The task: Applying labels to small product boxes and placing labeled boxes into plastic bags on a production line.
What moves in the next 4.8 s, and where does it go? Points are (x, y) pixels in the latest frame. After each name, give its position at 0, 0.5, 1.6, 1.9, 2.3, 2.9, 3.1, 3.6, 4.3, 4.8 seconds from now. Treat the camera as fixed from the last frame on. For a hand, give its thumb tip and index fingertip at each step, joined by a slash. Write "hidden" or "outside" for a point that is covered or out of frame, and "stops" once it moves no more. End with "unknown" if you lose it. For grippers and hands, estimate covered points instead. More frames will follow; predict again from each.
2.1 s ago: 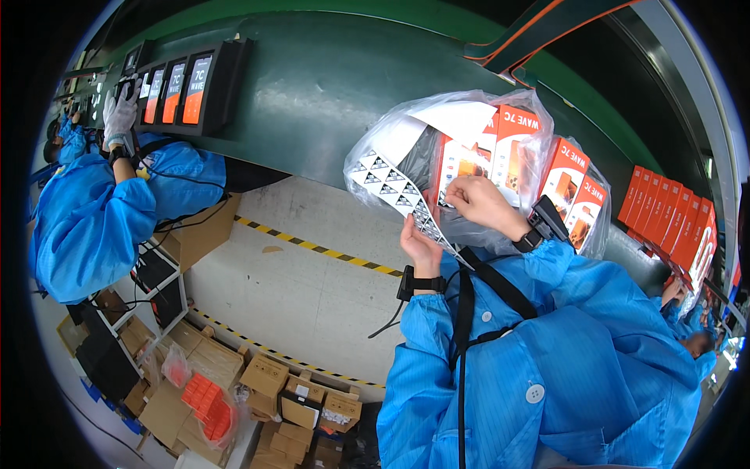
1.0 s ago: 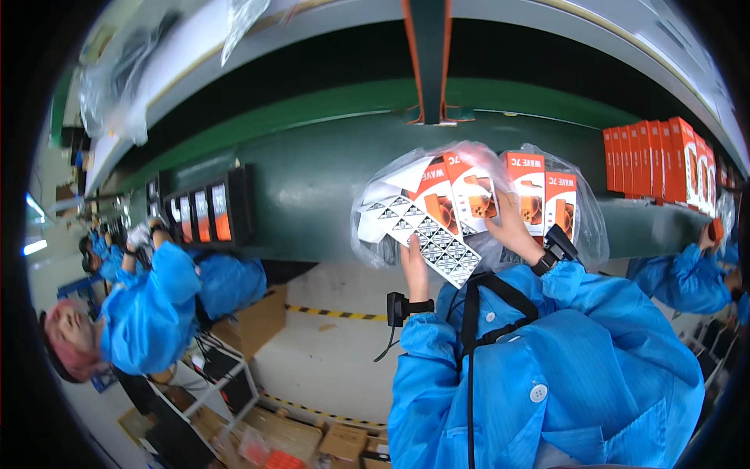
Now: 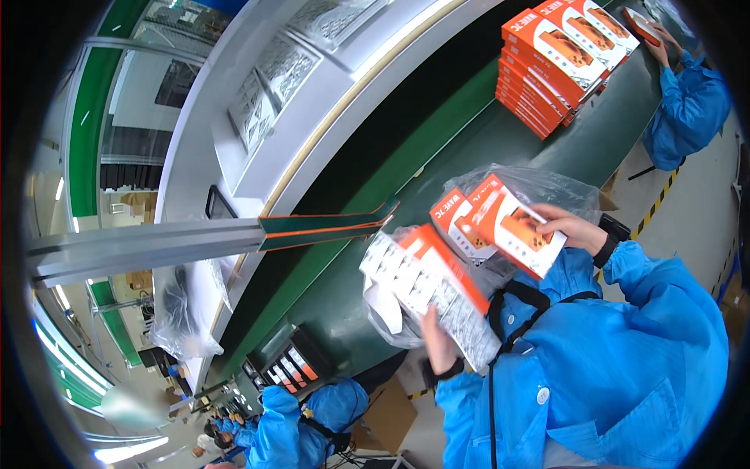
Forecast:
sheet of triangular labels: (431, 299) (466, 242) (476, 158) (482, 153) (505, 128) (506, 130) (511, 124) (521, 114) (476, 225) (477, 270)
stack of orange phone boxes: (516, 229) (504, 210) (505, 120) (518, 110) (537, 89) (542, 86) (550, 81) stops
stack of orange phone boxes: (443, 272) (459, 215) (472, 166) (482, 133) (507, 110) (506, 110) (513, 105) (525, 100) (534, 96) (534, 96)
left hand: (430, 308)/(429, 294) (464, 252)/(457, 242) (476, 160)/(468, 159) (475, 156)/(471, 157) (502, 129)/(493, 129) (502, 135)/(495, 128) (508, 127)/(500, 120) (517, 117)/(508, 108) (503, 248)/(478, 243) (500, 277)/(488, 278)
right hand: (537, 232)/(520, 216) (513, 225)/(512, 210) (520, 144)/(520, 117) (544, 151)/(531, 123) (559, 124)/(551, 95) (567, 132)/(562, 110) (586, 159)/(583, 139) (593, 193)/(593, 180) (513, 232)/(512, 227) (509, 266)/(505, 259)

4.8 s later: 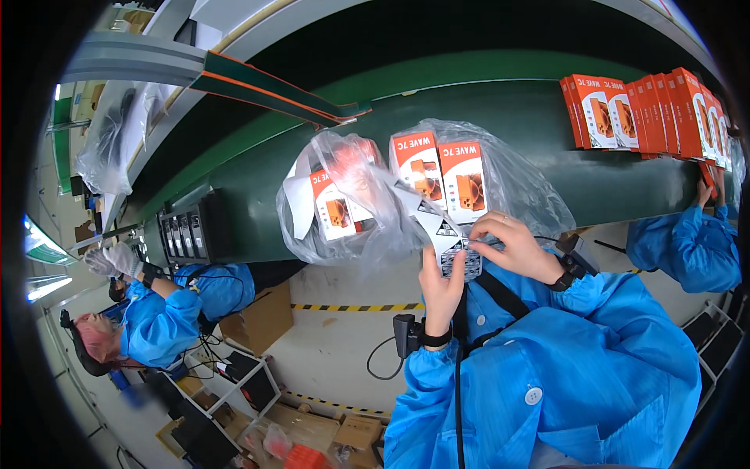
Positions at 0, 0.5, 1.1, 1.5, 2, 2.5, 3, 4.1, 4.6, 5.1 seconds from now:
sheet of triangular labels: (439, 229) (414, 220) (421, 229) (392, 233) (398, 236) (398, 234) (398, 235) (404, 246) (399, 225) (369, 245)
triangular label: (463, 243) (453, 232) (474, 206) (474, 229) (453, 217) (451, 218) (451, 218) hidden hidden hidden
triangular label: hidden hidden hidden hidden hidden hidden hidden (415, 245) (411, 242) (416, 209)
left hand: (459, 251)/(445, 244) (429, 247)/(423, 246) (433, 239)/(425, 229) (397, 242)/(404, 234) (403, 245)/(413, 242) (403, 244)/(414, 239) (402, 243)/(412, 239) (419, 253)/(420, 248) (418, 247)/(404, 238) (390, 256)/(381, 252)
right hand: (476, 247)/(477, 236) (459, 236)/(461, 232) (477, 209)/(478, 210) (482, 230)/(484, 227) (461, 218)/(463, 216) (460, 218)/(463, 217) (460, 219)/(463, 217) (425, 250)/(424, 241) (418, 241)/(419, 235) (423, 212)/(427, 210)

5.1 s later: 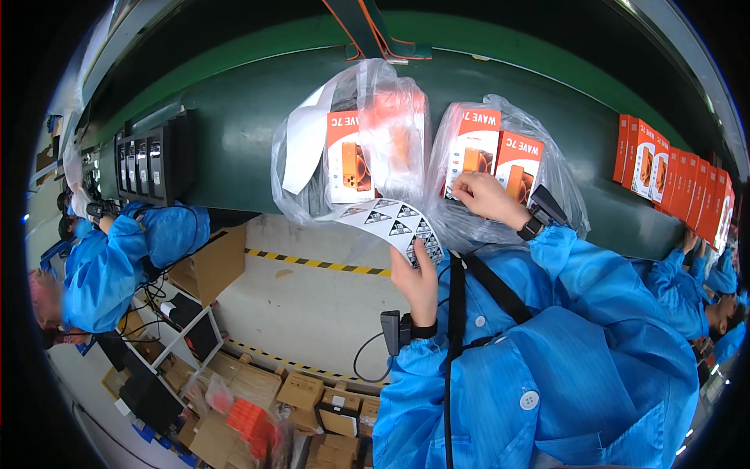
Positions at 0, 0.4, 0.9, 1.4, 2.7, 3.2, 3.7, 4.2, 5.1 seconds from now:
sheet of triangular labels: (393, 223) (393, 218) (404, 231) (380, 251) (314, 229) (314, 228) (350, 220) (325, 226) (304, 188)
triangular label: hidden hidden hidden (400, 254) (389, 180) (390, 181) (368, 180) (368, 180) hidden
triangular label: hidden hidden hidden hidden hidden hidden hidden (352, 233) (346, 194)
left hand: (418, 242)/(406, 234) (418, 241)/(409, 236) (416, 251)/(406, 244) (397, 257)/(388, 253) (329, 244)/(327, 246) (329, 244)/(328, 247) (352, 243)/(347, 236) (358, 240)/(356, 232) (335, 217)/(330, 217)
right hand: (457, 195)/(460, 193) (457, 192)/(460, 191) (446, 234)/(449, 224) (413, 259)/(414, 247) (395, 179)/(400, 178) (396, 179)/(400, 179) (367, 213)/(379, 201) (366, 241)/(363, 228) (351, 194)/(354, 192)

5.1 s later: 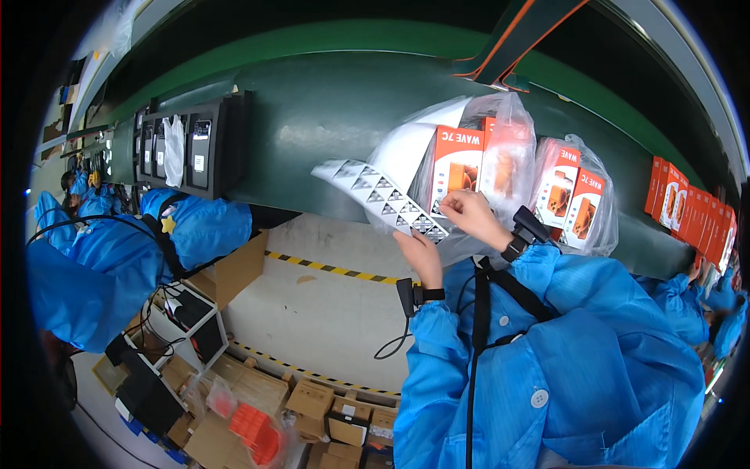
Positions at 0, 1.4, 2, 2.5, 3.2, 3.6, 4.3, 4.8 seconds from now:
sheet of triangular labels: (381, 197) (397, 192) (405, 153) (404, 114) (518, 189) (516, 179) (646, 172) (646, 198)
stack of orange phone boxes: (506, 164) (500, 172) (505, 167) (533, 245) (579, 209) (581, 206) (676, 247) (685, 216)
stack of orange phone boxes: (457, 168) (458, 174) (444, 150) (430, 115) (567, 177) (561, 169) (683, 206) (677, 199)
stack of orange phone boxes: (585, 209) (585, 209) (585, 209) (585, 209) (585, 209) (575, 215) (662, 233) (676, 211)
stack of orange phone boxes: (558, 185) (558, 185) (558, 185) (558, 185) (558, 185) (548, 168) (660, 220) (664, 194)
left hand: (414, 230)/(407, 230) (419, 197)/(420, 193) (419, 153)/(421, 145) (405, 119)/(405, 113) (532, 199)/(527, 189) (530, 192)/(525, 184) (652, 186)/(643, 185) (655, 207)/(653, 204)
right hand: (443, 210)/(445, 208) (505, 208)/(515, 189) (506, 189)/(515, 177) (548, 264)/(536, 241) (569, 231)/(574, 217) (576, 223)/(572, 214) (671, 262)/(664, 246) (681, 227)/(686, 223)

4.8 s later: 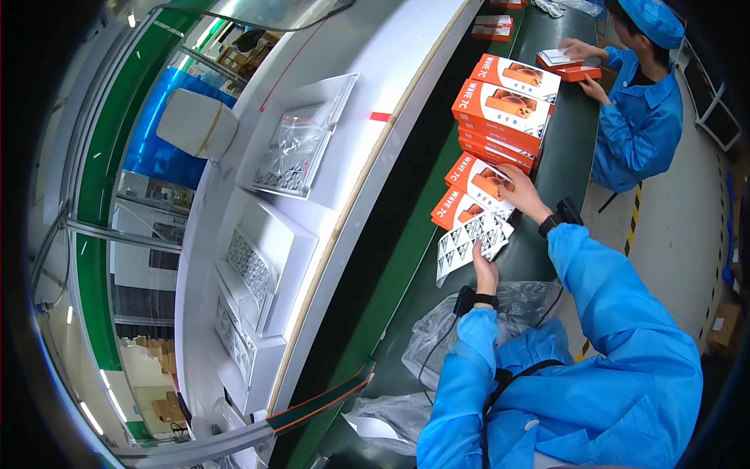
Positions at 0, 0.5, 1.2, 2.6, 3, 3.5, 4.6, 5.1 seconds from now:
sheet of triangular labels: (472, 243) (485, 283) (465, 316) (471, 320) stops
stack of orange phone boxes: (483, 195) (497, 187) stops
clear plastic bag: (390, 422) (390, 422) (429, 371) (449, 439) (448, 443) (562, 375) (581, 248) hidden
clear plastic bag: (469, 328) (469, 328) (469, 328) (470, 447) (489, 440) (580, 380) (584, 251) hidden
white label backing strip: (375, 428) (375, 428) (412, 374) (426, 437) hidden hidden hidden hidden
left hand: (476, 240)/(479, 230) (493, 313)/(494, 302) (451, 377)/(433, 379) (456, 430)/(449, 423) (433, 414)/(426, 406) (547, 400)/(543, 391) (573, 267)/(568, 266) (530, 252)/(525, 253)
right hand: (498, 191)/(495, 173) (505, 295)/(496, 287) (468, 332)/(455, 332) (481, 426)/(470, 407) (535, 439)/(527, 455) (602, 401)/(584, 405) (659, 285)/(651, 288) (649, 286)/(644, 289)

